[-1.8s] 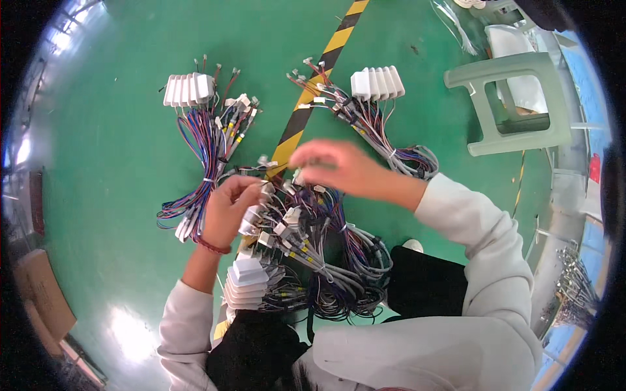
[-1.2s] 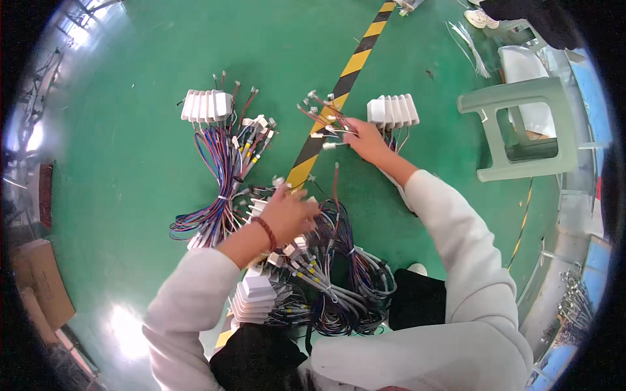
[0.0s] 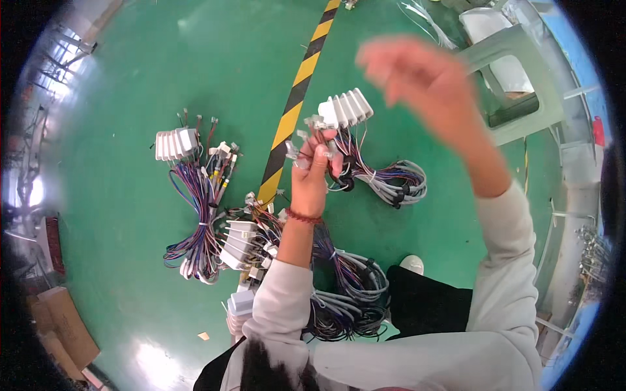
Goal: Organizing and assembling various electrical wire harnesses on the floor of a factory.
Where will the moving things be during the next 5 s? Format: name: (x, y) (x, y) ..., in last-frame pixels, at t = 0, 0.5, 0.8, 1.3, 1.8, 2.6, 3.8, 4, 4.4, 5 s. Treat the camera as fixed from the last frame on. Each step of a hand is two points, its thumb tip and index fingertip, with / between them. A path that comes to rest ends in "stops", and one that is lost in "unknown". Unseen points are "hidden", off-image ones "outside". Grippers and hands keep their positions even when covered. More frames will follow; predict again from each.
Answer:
wire harness bundle with white housings: (358, 161) (365, 175) stops
left hand: (321, 142)/(331, 132) (351, 151)/(354, 149) (355, 154)/(358, 151) (360, 159)/(368, 158) (351, 157)/(361, 168) (363, 164)/(373, 175) (348, 158)/(355, 164) (354, 164)/(347, 158) (355, 161)/(359, 164) (359, 158)/(369, 160)
right hand: (397, 70)/(385, 61) (375, 167)/(367, 149) (379, 156)/(362, 137) (374, 150)/(367, 136) (373, 156)/(364, 147) (381, 155)/(366, 138) (378, 147)/(367, 135) (377, 155)/(364, 147) (377, 160)/(365, 146) (386, 152)/(374, 141)

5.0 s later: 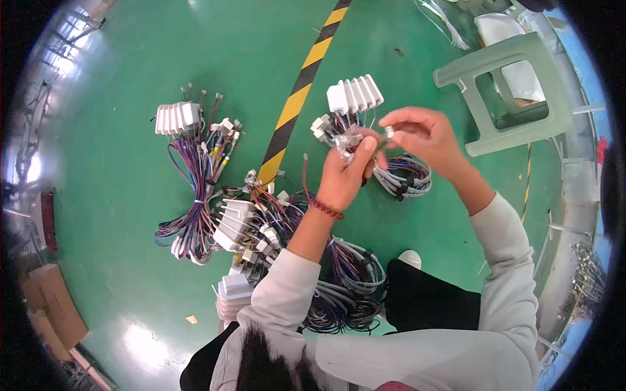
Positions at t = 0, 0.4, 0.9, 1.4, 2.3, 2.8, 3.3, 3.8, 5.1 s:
left hand: (369, 140)/(378, 144) (379, 159)/(385, 170) (366, 145)/(375, 148) (358, 140)/(366, 145) (376, 140)/(379, 136) (374, 140)/(375, 132) (373, 143)/(376, 132) (373, 145)/(379, 134) (303, 135)/(294, 121)
right hand: (397, 136)/(386, 124) (378, 153)/(360, 141) (384, 135)/(371, 130) (376, 135)/(366, 137) (388, 129)/(382, 114) (387, 134)/(375, 117) (399, 130)/(386, 120) (386, 142)/(378, 129) (372, 124)/(366, 103)

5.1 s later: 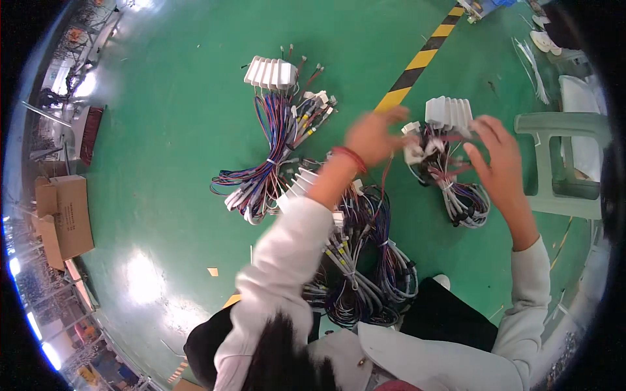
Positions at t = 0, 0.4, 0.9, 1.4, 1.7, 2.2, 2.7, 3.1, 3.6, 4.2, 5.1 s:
purple-blue wire harness bundle with white housings: (279, 135) (277, 125) (240, 182) (235, 189) (234, 188) (238, 185) stops
left hand: (402, 134)/(395, 118) (296, 131)/(299, 108) (246, 193)/(248, 179) (248, 197)/(251, 187) (249, 196)/(252, 184) (254, 198)/(252, 179) (252, 202)/(254, 183) (280, 127)/(282, 120) (275, 132)/(276, 131) (275, 132)/(275, 130) (267, 133)/(258, 113)
right hand: (472, 150)/(473, 129) (341, 124)/(339, 123) (306, 139)/(304, 138) (302, 140)/(299, 125) (289, 140)/(285, 131) (300, 139)/(291, 135) (299, 117)/(296, 110) (293, 128)/(289, 122) (285, 132)/(287, 122) (286, 135)/(286, 128) (283, 121)/(280, 113)

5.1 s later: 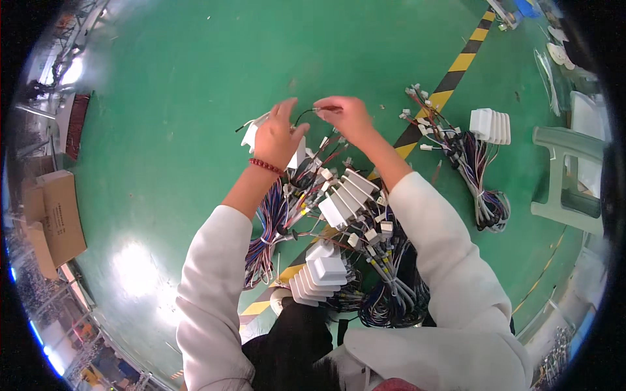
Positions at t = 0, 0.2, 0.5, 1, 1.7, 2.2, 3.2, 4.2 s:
left hand: (304, 128)/(294, 103) (306, 122)/(302, 114) (305, 121)/(303, 121) (305, 125)/(301, 118) (306, 132)/(302, 114) (303, 138)/(307, 113) (331, 141)/(328, 148) (324, 141)/(322, 139)
right hand: (322, 114)/(318, 104) (323, 116)/(320, 108) (322, 120)/(319, 112) (348, 120)/(345, 108) (356, 121)/(353, 117) (354, 137)/(349, 130) (345, 138)/(339, 126) (349, 146)/(342, 135)

